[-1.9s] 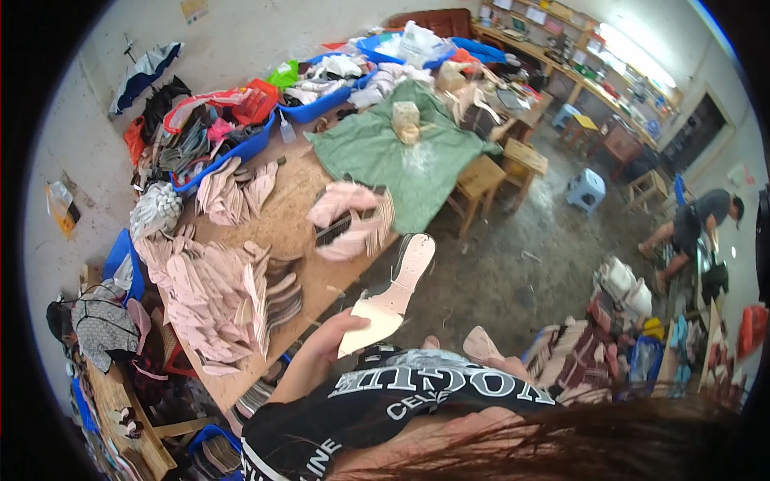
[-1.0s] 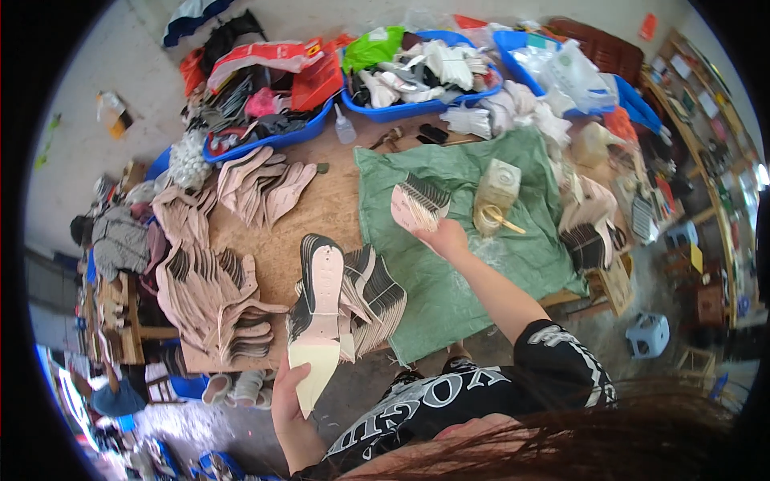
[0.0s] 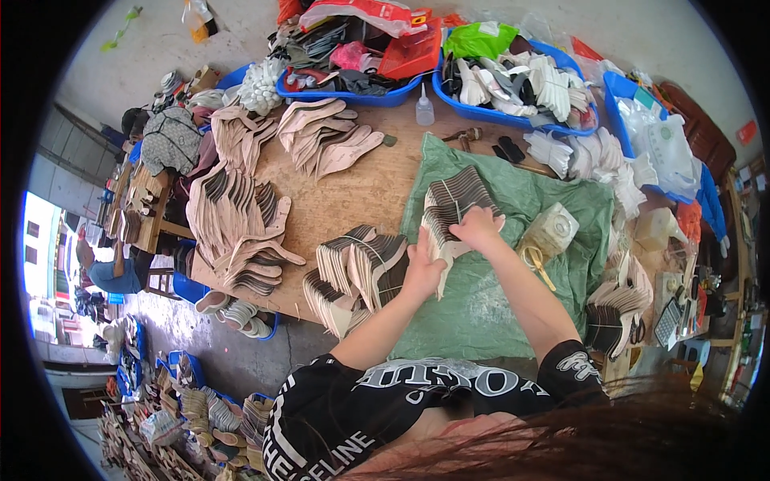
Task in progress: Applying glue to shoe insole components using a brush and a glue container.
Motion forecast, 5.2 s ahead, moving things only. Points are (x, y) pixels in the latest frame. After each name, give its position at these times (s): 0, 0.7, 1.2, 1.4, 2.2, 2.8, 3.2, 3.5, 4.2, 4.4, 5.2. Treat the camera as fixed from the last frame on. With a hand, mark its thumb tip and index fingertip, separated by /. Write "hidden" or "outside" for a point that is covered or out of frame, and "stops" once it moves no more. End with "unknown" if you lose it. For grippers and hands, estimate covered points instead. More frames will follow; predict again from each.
stack of pink and black insoles with cream toes: (445, 231) (461, 217) (461, 197) (466, 191) (457, 191) (455, 204) stops
banded stack of pink and black insoles: (464, 198) (463, 190) (462, 176) (469, 173) (470, 175) (470, 177) (470, 177) (470, 177) hidden hidden hidden
left hand: (440, 265)/(416, 228) (439, 256)/(419, 229) (450, 222)/(428, 193) (458, 219)/(431, 186) (459, 230)/(468, 204) (460, 255)/(469, 234) (448, 273)/(461, 252) (411, 287)/(404, 258) (330, 182)/(334, 187) (321, 183)/(327, 188) (331, 179)/(330, 180)
right hand: (454, 228)/(468, 224) (554, 158)/(552, 164) (512, 254)/(509, 264) (503, 272)/(499, 280) (492, 311)/(487, 317) (558, 314)/(553, 324) (643, 245)/(647, 247) (599, 253)/(616, 237) (443, 341)/(446, 339) (424, 338)/(426, 337) (420, 349)/(424, 341)

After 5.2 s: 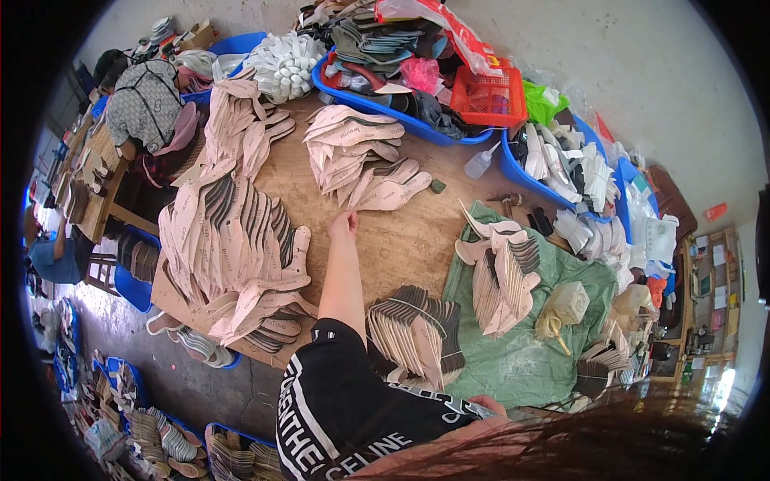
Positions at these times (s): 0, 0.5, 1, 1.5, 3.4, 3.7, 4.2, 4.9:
small bunch of pink insoles: (387, 190) (386, 191) (391, 193) (394, 192) (349, 121) (353, 114) stops
small dark green piece: (437, 186) (437, 186) (437, 186) (437, 186) (437, 186) (437, 186) (437, 186) (426, 174)
left hand: (351, 208)/(349, 208) (365, 212)/(354, 215) (372, 210)/(349, 212) (380, 212)/(372, 216) (367, 157)/(341, 163) (427, 197)/(423, 184) (442, 208)/(444, 195) (442, 190)/(437, 182)
right hand: (468, 412)/(469, 403) (474, 409)/(473, 404) (474, 416)/(473, 405) (473, 411)/(471, 404) (477, 420)/(475, 409) (476, 416)/(474, 407) (484, 423)/(483, 414) (480, 424)/(478, 421)

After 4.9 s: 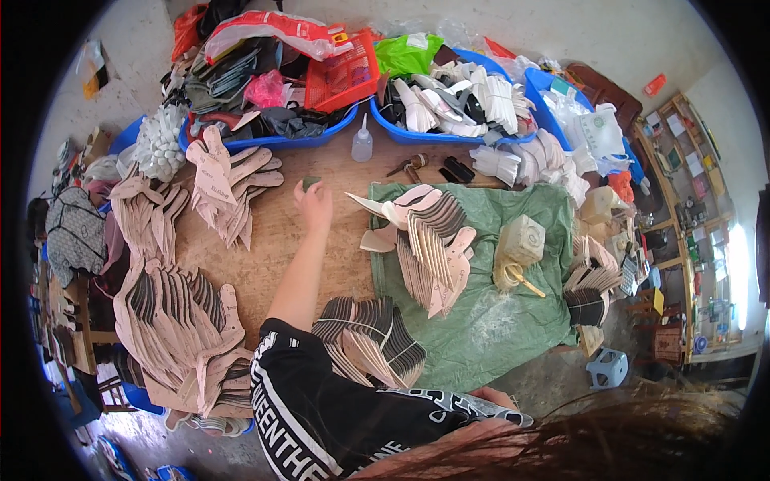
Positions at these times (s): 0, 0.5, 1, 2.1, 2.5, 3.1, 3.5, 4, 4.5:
pink insole with printed text: (454, 271) (454, 271) (454, 271) (430, 265) (441, 270) stops
left hand: (332, 191)/(324, 185) (419, 148)/(416, 143) (442, 314)/(433, 293) (432, 299)/(425, 299) (439, 298)/(437, 300) (390, 444)/(387, 439) unknown
right hand: (474, 404)/(473, 401) (485, 397)/(482, 391) (540, 348)/(537, 341) (497, 357)/(494, 350) (488, 347)/(484, 341) (503, 365)/(502, 362) (562, 353)/(557, 346) (570, 347)/(565, 342) (555, 324)/(549, 321)

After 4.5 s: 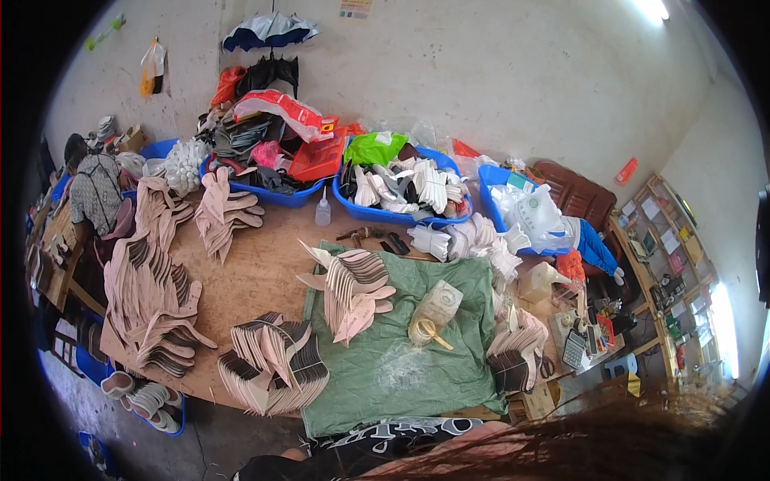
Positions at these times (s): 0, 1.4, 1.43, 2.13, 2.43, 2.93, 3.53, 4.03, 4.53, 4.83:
glue brush with yellow handle: (439, 340) (433, 340) (432, 342) (433, 332) (431, 336) (431, 339) (430, 336) (430, 340) (433, 345) (397, 378)
pink insole with printed text: (359, 316) (359, 316) (359, 316) (359, 309) (368, 309) (355, 356) (355, 391) (358, 381) stops
right hand: (476, 385)/(472, 383) (438, 354)/(446, 345) (437, 355)/(445, 348) (438, 334)/(446, 341) (437, 340)/(446, 348) (439, 344)/(446, 352) (438, 342)/(446, 349) (438, 350)/(444, 358) (441, 353)/(448, 364) (420, 386)/(420, 389)

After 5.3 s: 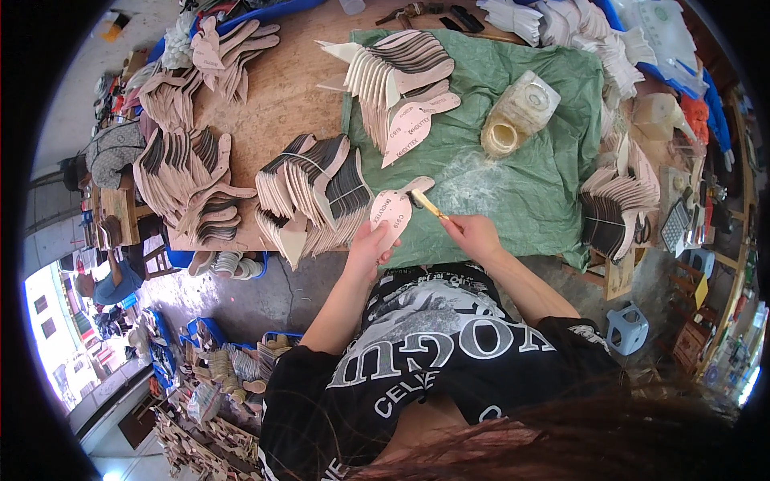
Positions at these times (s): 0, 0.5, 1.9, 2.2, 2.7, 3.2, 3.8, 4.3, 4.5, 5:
glue brush with yellow handle: (428, 206) (428, 179) (513, 151) (513, 149) (512, 150) (491, 166) (423, 231) (432, 216) (447, 190) (423, 196)
pink insole with printed text: (393, 212) (392, 214) (390, 200) (381, 199) (389, 203) (393, 200) (403, 212) stops
left hand: (384, 222)/(391, 223) (379, 230)/(382, 227) (371, 229)/(363, 201) (366, 226)/(356, 200) (375, 231)/(364, 205) (385, 234)/(377, 228) (389, 235)/(394, 231) stops
right hand: (446, 223)/(451, 228) (444, 189)/(456, 196) (522, 162)/(535, 169) (519, 163)/(531, 177) (520, 162)/(533, 178) (508, 182)/(516, 193) (446, 243)/(450, 244) (451, 228)/(462, 231) (459, 200)/(471, 207) (443, 203)/(457, 204)

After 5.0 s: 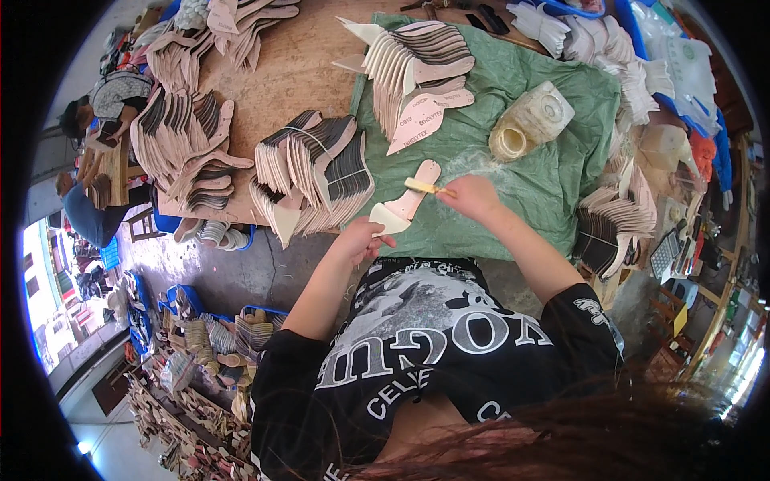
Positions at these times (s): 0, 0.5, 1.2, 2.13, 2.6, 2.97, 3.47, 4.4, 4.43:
glue brush with yellow handle: (423, 188) (396, 213) (465, 176) (498, 172) (509, 158) (521, 154) (517, 150) (428, 216) (427, 212)
pink insole with printed text: (404, 204) (408, 205) (366, 203) (332, 24) stops
pink insole with printed text: hidden hidden (438, 72) (438, 72) (438, 72) (439, 67) (364, 187) (394, 202) (394, 202)
left hand: (382, 227)/(387, 224) (392, 232)/(397, 227) (333, 236)/(340, 225) (320, 52)/(316, 34) (406, 98)/(410, 79) (415, 60)/(409, 58) (344, 218)/(353, 195) (382, 214)/(389, 215) (381, 214)/(388, 215)
right hand: (443, 198)/(457, 200) (415, 226)/(424, 238) (486, 199)/(484, 203) (508, 199)/(500, 206) (520, 187)/(511, 194) (534, 167)/(543, 181) (525, 160)/(535, 164) (445, 236)/(455, 239) (445, 234)/(454, 237)

